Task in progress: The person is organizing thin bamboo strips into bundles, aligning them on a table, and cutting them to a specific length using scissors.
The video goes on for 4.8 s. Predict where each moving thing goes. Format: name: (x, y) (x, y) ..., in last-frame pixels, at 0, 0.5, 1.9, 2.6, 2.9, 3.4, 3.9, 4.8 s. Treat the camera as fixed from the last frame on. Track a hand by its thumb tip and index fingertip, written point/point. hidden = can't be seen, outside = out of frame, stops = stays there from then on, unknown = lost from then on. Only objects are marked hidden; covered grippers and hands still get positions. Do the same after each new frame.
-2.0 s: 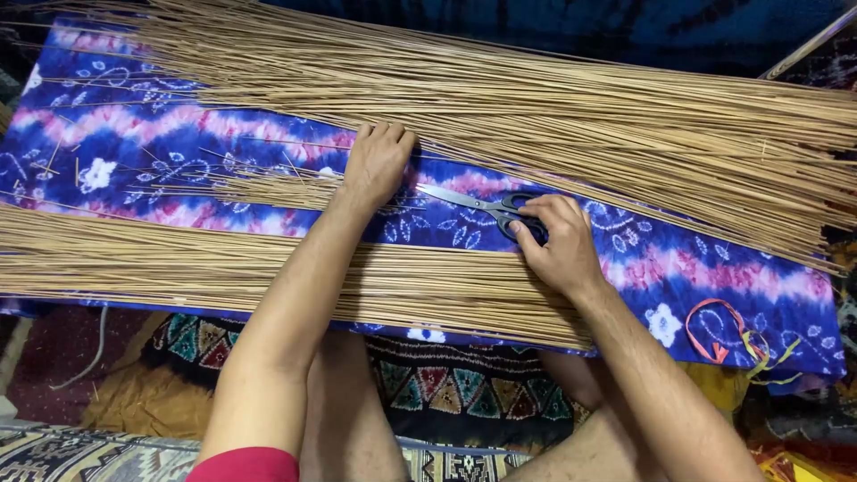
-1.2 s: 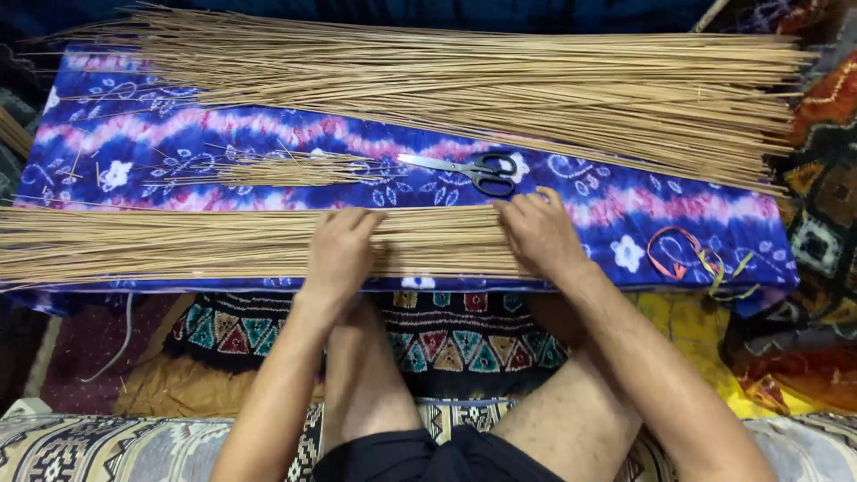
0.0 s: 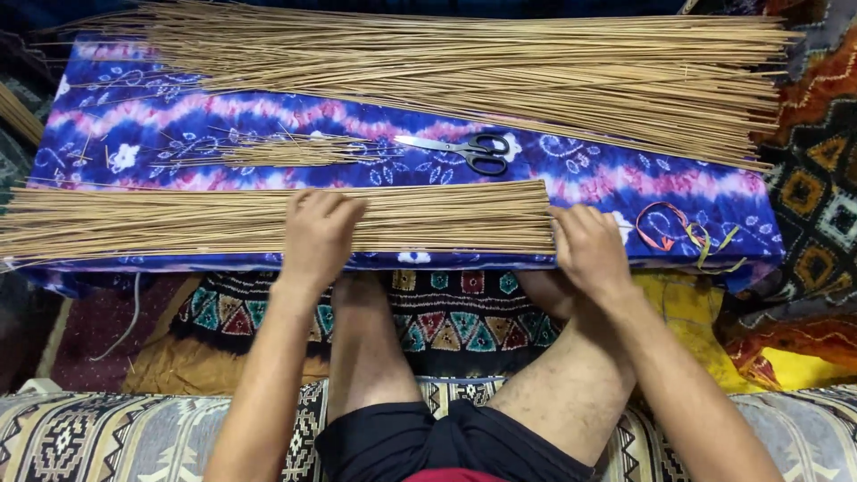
thin bamboo strip: (308, 217) (250, 210) hidden hidden hidden hidden hidden hidden
pair of thin bamboo strips: hidden hidden hidden hidden hidden hidden (312, 248) (413, 241)
left hand: (359, 208)/(365, 208) (399, 210)/(403, 212) (406, 213)/(407, 211) (405, 218)/(405, 216) (401, 218)/(401, 217) (403, 223)/(404, 225) (448, 252)/(449, 254) (452, 250)/(453, 250)
right hand: (552, 223)/(549, 214) (539, 224)/(533, 216) (544, 215)/(547, 209) (564, 209)/(573, 191) (555, 211)/(572, 193) (558, 216)/(574, 195) (483, 254)/(473, 243) (483, 257)/(476, 250)

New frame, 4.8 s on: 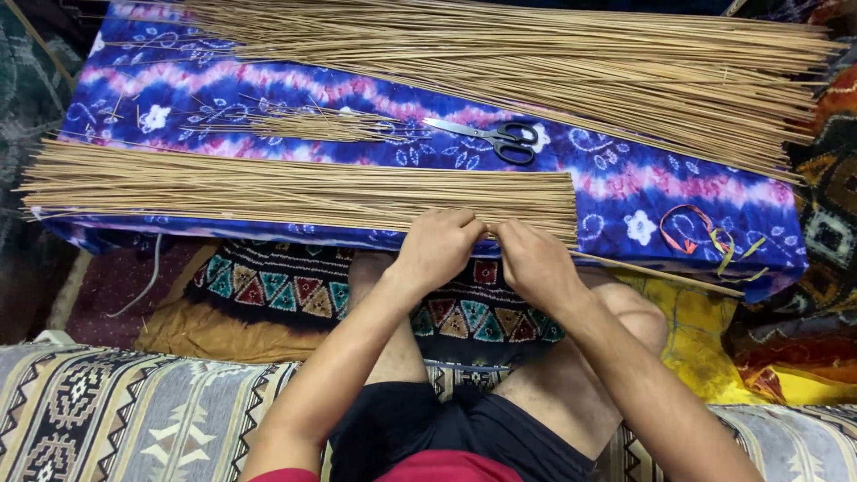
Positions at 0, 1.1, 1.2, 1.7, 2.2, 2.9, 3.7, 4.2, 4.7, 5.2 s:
black-handled scissors: (489, 137) (489, 137) (489, 137) (489, 137) (489, 137) (489, 137) (489, 137) (485, 137) (484, 135) (451, 151)
pair of thin bamboo strips: (435, 224) (575, 266) (589, 279) (605, 299) (596, 322) (562, 300) (518, 286) (501, 270) (505, 279) (504, 278)
left hand: (473, 236)/(474, 236) (435, 218)/(432, 218) (441, 219)/(440, 223) (447, 226)/(443, 227) (452, 228)/(450, 232) (403, 183)/(409, 162) (402, 185)/(413, 172) (391, 178)/(401, 165) stops
right hand: (503, 245)/(497, 238) (545, 258)/(532, 249) (522, 256)/(512, 248) (529, 264)/(516, 251) (491, 254)/(476, 234) (501, 253)/(484, 243) (517, 161)/(516, 154) (519, 154)/(523, 139) (505, 159)/(514, 144) (460, 191)/(493, 168)

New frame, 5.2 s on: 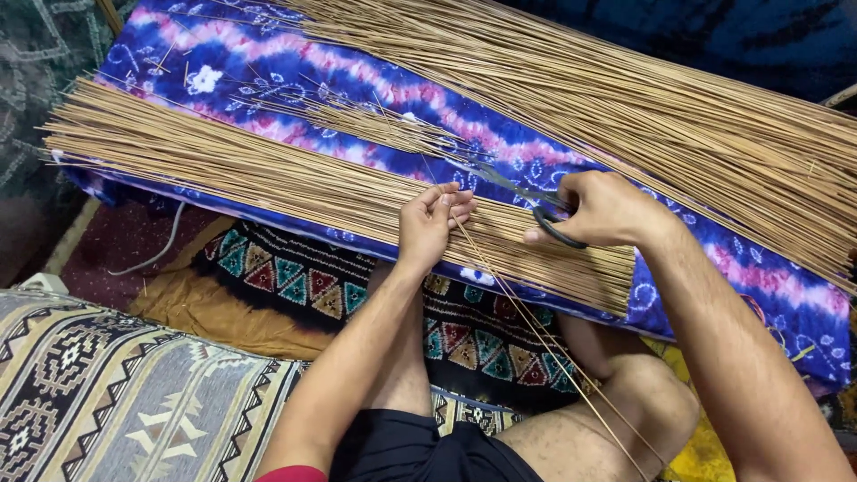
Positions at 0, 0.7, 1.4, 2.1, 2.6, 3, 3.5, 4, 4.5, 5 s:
black-handled scissors: (529, 197) (507, 205) (504, 204) (501, 205) (532, 182) (560, 185) (568, 189) stops
pair of thin bamboo strips: (546, 335) (552, 350) (552, 354) (552, 359) (555, 362) (565, 363) (617, 350) (696, 378) (667, 340) (589, 303)
left hand: (444, 198)/(457, 184) (454, 207)/(471, 199) (455, 207)/(472, 203) (459, 211)/(475, 205) (457, 208)/(473, 197) (461, 209)/(477, 197) (447, 189)/(456, 177) (505, 256)/(514, 223) (458, 243)/(460, 242) (525, 276)/(520, 274)
right hand: (529, 241)/(564, 220) (516, 235)/(548, 222) (506, 233)/(543, 223) (511, 234)/(541, 220) (541, 213)/(558, 199) (593, 198)/(597, 182) (536, 274)/(523, 277) (543, 280)/(534, 280) (575, 296)/(567, 297) (540, 287)/(536, 283)

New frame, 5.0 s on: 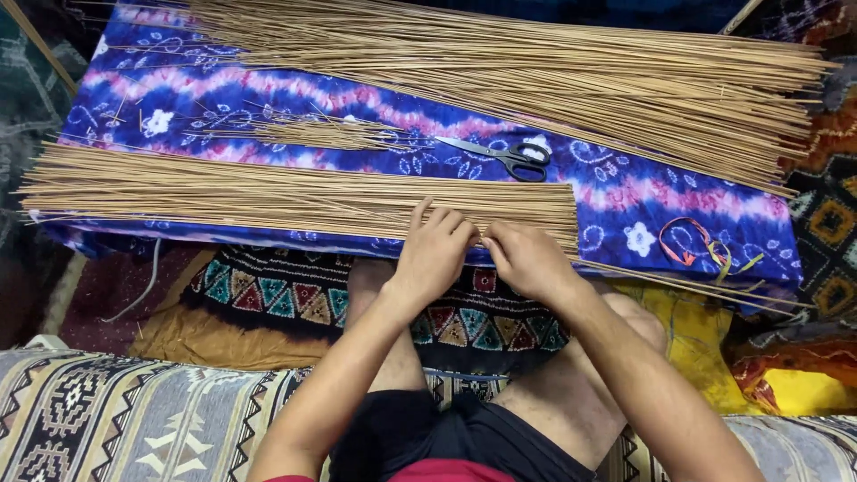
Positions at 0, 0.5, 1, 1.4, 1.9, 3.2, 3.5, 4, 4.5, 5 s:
pair of thin bamboo strips: (536, 252) (463, 233) (398, 225) hidden hidden hidden hidden hidden hidden hidden
left hand: (476, 240)/(470, 239) (433, 233)/(432, 230) (430, 229)/(429, 225) (432, 223)/(431, 223) (426, 212)/(426, 213) (411, 198)/(409, 192) (413, 202)/(408, 180) (385, 222)/(374, 203) (388, 223)/(377, 204) (398, 219)/(384, 191)
right hand: (489, 246)/(487, 244) (527, 251)/(523, 248) (530, 244)/(529, 244) (546, 240)/(540, 234) (600, 220)/(592, 223) (577, 203)/(583, 198) (583, 211)/(588, 196) (565, 219)/(574, 196) (570, 224)/(573, 205) (572, 230)/(584, 205)

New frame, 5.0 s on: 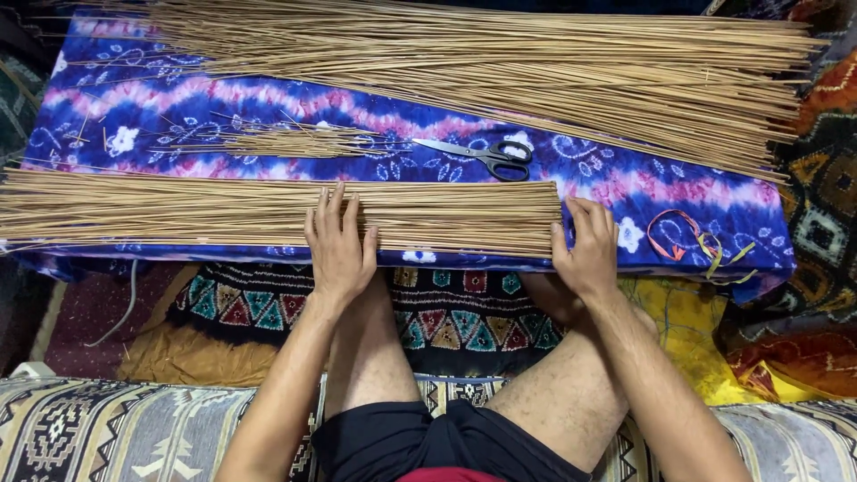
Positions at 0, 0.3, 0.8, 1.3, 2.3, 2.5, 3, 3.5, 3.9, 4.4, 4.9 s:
thin bamboo strip: hidden hidden hidden hidden hidden hidden (392, 93) (387, 107) (428, 203) (424, 205) (441, 214)
long thin bamboo strip: hidden hidden hidden hidden hidden hidden hidden hidden (492, 144) (480, 163) (480, 163)
left hand: (374, 225)/(357, 198) (378, 227)/(361, 194) (380, 228)/(363, 195) (381, 229)/(364, 194) (358, 114)/(353, 108) (350, 91)/(347, 84) (352, 70)/(350, 71) (365, 118)/(368, 108) (394, 236)/(398, 229) (353, 231)/(358, 228) (388, 223)/(393, 218)
right hand: (554, 226)/(565, 200) (553, 218)/(555, 214) (557, 221)/(560, 214) (531, 239)/(563, 200) (473, 131)/(479, 118) (454, 121)/(457, 108) (453, 134)/(456, 120) (449, 150)/(451, 131) (466, 215)/(465, 205) (515, 188)/(519, 183) (494, 212)/(493, 208)

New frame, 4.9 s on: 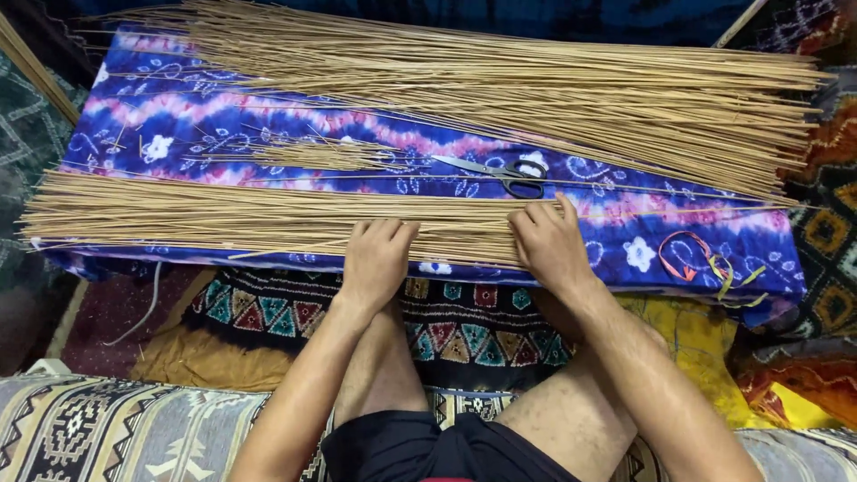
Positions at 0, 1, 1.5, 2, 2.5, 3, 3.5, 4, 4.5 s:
thin bamboo strip: (462, 228) (317, 231) (252, 242) hidden hidden hidden hidden hidden hidden
left hand: (411, 234)/(416, 230) (404, 232)/(417, 227) (445, 248)/(456, 244) (440, 236)/(449, 231) (447, 236)/(451, 236) (454, 223)/(459, 226) (451, 227)/(453, 231) (451, 238)/(454, 232) (449, 236)/(451, 230)
right hand: (513, 227)/(512, 224) (548, 242)/(547, 237) (519, 255)/(517, 248) (565, 256)/(558, 241) (568, 253)/(565, 246) (585, 239)/(584, 233) (573, 242)/(574, 236) (580, 246)/(581, 237) (581, 247)/(586, 240)

